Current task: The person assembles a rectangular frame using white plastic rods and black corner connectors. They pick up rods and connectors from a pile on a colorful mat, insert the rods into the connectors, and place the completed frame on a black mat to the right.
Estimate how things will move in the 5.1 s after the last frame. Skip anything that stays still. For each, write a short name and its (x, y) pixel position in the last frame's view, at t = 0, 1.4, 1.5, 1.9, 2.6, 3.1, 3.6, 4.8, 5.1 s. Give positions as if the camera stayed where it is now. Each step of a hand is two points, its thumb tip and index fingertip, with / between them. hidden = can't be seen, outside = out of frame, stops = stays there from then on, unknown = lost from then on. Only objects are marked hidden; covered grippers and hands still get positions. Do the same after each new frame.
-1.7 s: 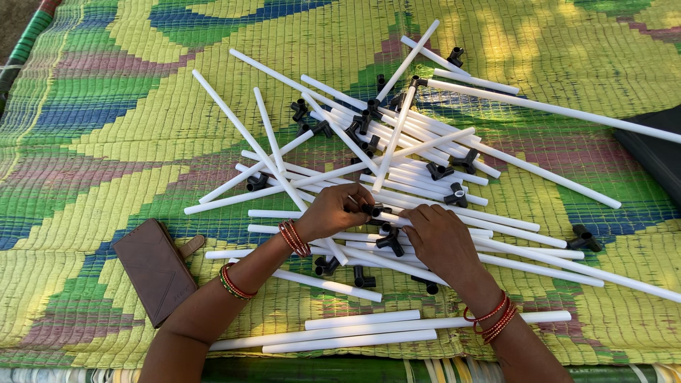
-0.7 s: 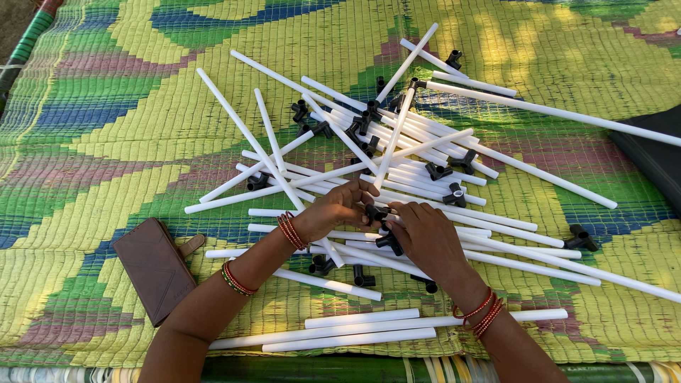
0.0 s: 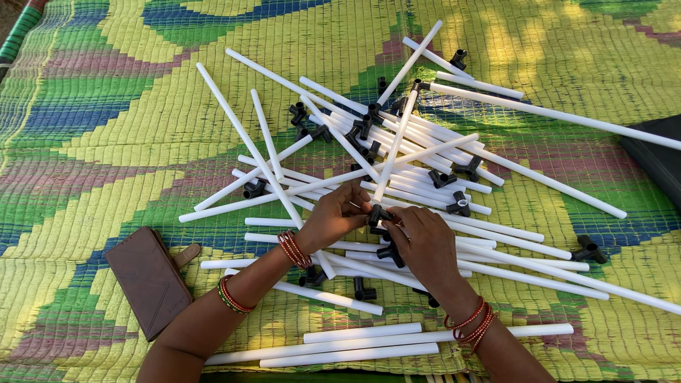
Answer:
black corner connector: (378, 217) (375, 223) (376, 223) (375, 215) (373, 215) (367, 228) (373, 222) (362, 215) (369, 218)
left hand: (368, 220)/(367, 199) (369, 221)/(375, 217) (369, 219)/(373, 218) (367, 212)/(368, 219) (366, 211)/(363, 217) (371, 211)/(362, 227) (368, 234)/(364, 211) (364, 228)/(364, 214) (365, 228)/(373, 216)
right hand: (386, 223)/(392, 211) (384, 233)/(384, 208) (382, 234)/(382, 208) (385, 228)/(389, 208) (392, 231)/(395, 224) (371, 241)/(373, 224) (385, 229)/(388, 220) (398, 235)/(399, 224) (398, 235)/(399, 224)

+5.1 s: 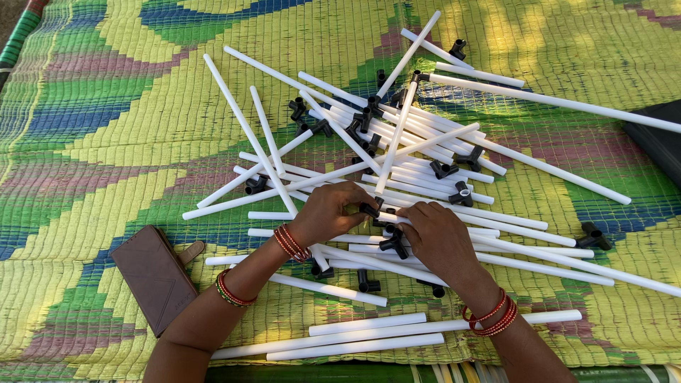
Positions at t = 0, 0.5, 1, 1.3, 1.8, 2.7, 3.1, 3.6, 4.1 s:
black corner connector: (370, 209) (370, 212) (357, 206) (364, 209) (364, 206) hidden hidden (301, 197) (301, 197)
black corner connector: hidden hidden hidden hidden hidden (332, 199) (346, 198) (361, 206) (364, 208)
left hand: (367, 219)/(374, 207) (370, 223)/(373, 207) (352, 213)/(354, 200) (359, 217)/(360, 205) (360, 210)/(361, 199) (335, 201)/(334, 183) (341, 205)/(349, 196) (356, 212)/(367, 199) (361, 215)/(373, 206)

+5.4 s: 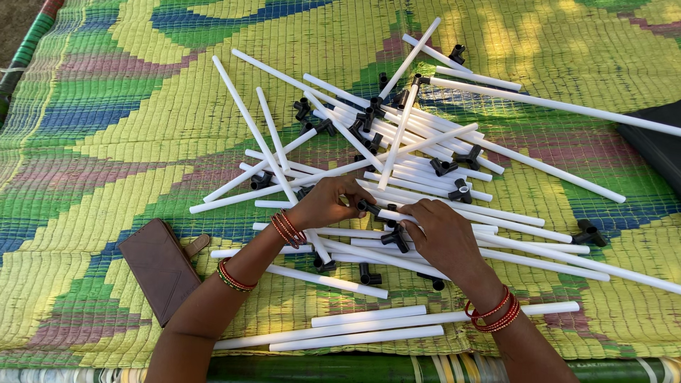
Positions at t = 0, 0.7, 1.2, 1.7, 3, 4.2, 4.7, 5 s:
left hand: (362, 217)/(372, 201) (358, 206)/(364, 195) (359, 207)/(366, 191) (358, 209)/(375, 194) (357, 201)/(366, 199) (366, 209)/(378, 201) (371, 218)/(384, 210) (367, 222)/(383, 209)
right hand: (403, 223)/(404, 212) (403, 224)/(404, 212) (404, 222)/(404, 212) (403, 223)/(404, 211) (404, 222)/(406, 212) (406, 226)/(414, 222) (408, 227)/(416, 225) (403, 233)/(407, 226)

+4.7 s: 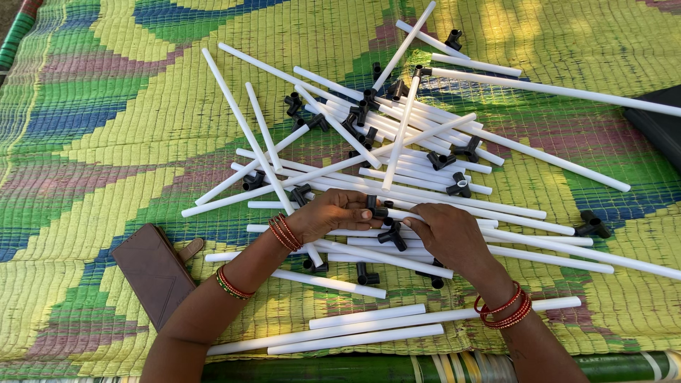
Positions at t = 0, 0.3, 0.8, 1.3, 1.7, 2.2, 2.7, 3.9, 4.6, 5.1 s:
long white rod with end connector: (551, 246) (549, 249) (548, 256) (547, 247) (544, 252) (545, 247) (545, 244) (558, 245) (558, 226) (556, 224)
U-shaped white rod frame: (571, 93) (571, 93) (571, 93) (571, 93) (571, 93) (571, 93) (571, 93) (566, 82) (543, 48) (533, 45)
left hand: (368, 214)/(381, 205) (364, 218)/(380, 204) (365, 217)/(381, 208) (374, 215)/(366, 220) (374, 209)/(362, 216) (379, 219)/(366, 219) (379, 220)/(368, 226) (391, 172)/(389, 176) stops

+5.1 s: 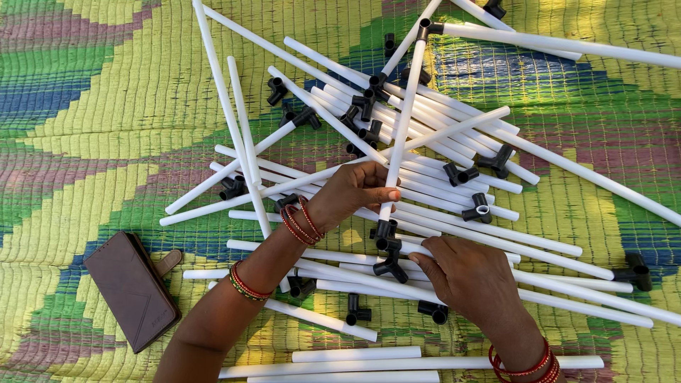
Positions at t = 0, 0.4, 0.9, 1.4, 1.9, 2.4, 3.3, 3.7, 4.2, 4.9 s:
black corner connector: (385, 236) (385, 237) (385, 239) (413, 269) (398, 280) (397, 297) (433, 344) (466, 359) (481, 372) (457, 349)
long white rod with end connector: (596, 298) (592, 293) (592, 272) (631, 259) (637, 298) (648, 312) outside outside outside outside
U-shaped white rod frame: (612, 51) (607, 29) (616, 19) (603, 21) (552, 95) (569, 131) (560, 92) (554, 82) (558, 70) (560, 66)
left hand: (395, 193)/(394, 189) (396, 194)/(393, 187) (395, 196)/(391, 188) (416, 241)/(420, 212) (414, 251)/(416, 228) (404, 234)/(403, 224) (413, 247)/(416, 213) (440, 264)/(443, 221) (439, 272)/(442, 235) (438, 265)/(442, 226)
right hand: (413, 256)/(427, 253) (413, 257)/(426, 253) (415, 254)/(430, 248) (443, 272)/(454, 258) (426, 299)/(434, 270) (419, 306)/(417, 293) (429, 361)/(448, 331) (427, 366)/(474, 344) outside/(503, 350) (444, 362)/(479, 344)

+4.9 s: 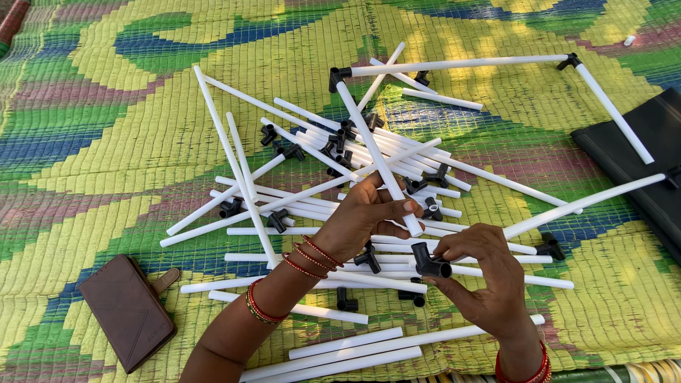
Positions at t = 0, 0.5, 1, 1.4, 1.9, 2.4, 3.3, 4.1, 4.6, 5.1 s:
black corner connector: (430, 264) (433, 261) (431, 266) (431, 267) (376, 277) (365, 277) (376, 284) (442, 303) (442, 301) (443, 311)
long white rod with end connector: (564, 210) (559, 211) (558, 209) (559, 201) (524, 211) (492, 210) (509, 198) (535, 202) (538, 195) (530, 188)
U-shaped white rod frame: (461, 64) (471, 37) (476, 31) (488, 15) (432, 93) (427, 88) (403, 85) (355, 41) (353, 39) (360, 39)
left hand: (409, 203)/(408, 187) (409, 212)/(404, 190) (413, 213)/(409, 192) (418, 220)/(409, 200) (295, 113)/(271, 98) (317, 139)/(300, 126) (306, 131)/(305, 134) (265, 95)/(283, 111) stops
right hand: (422, 279)/(444, 254) (413, 276)/(433, 241) (410, 280)/(434, 258) (411, 281)/(429, 261) (367, 289)/(382, 272) (358, 291)/(371, 282) (372, 304)/(382, 285) (425, 300)/(442, 294) (429, 300)/(442, 296) (430, 306)/(438, 301)

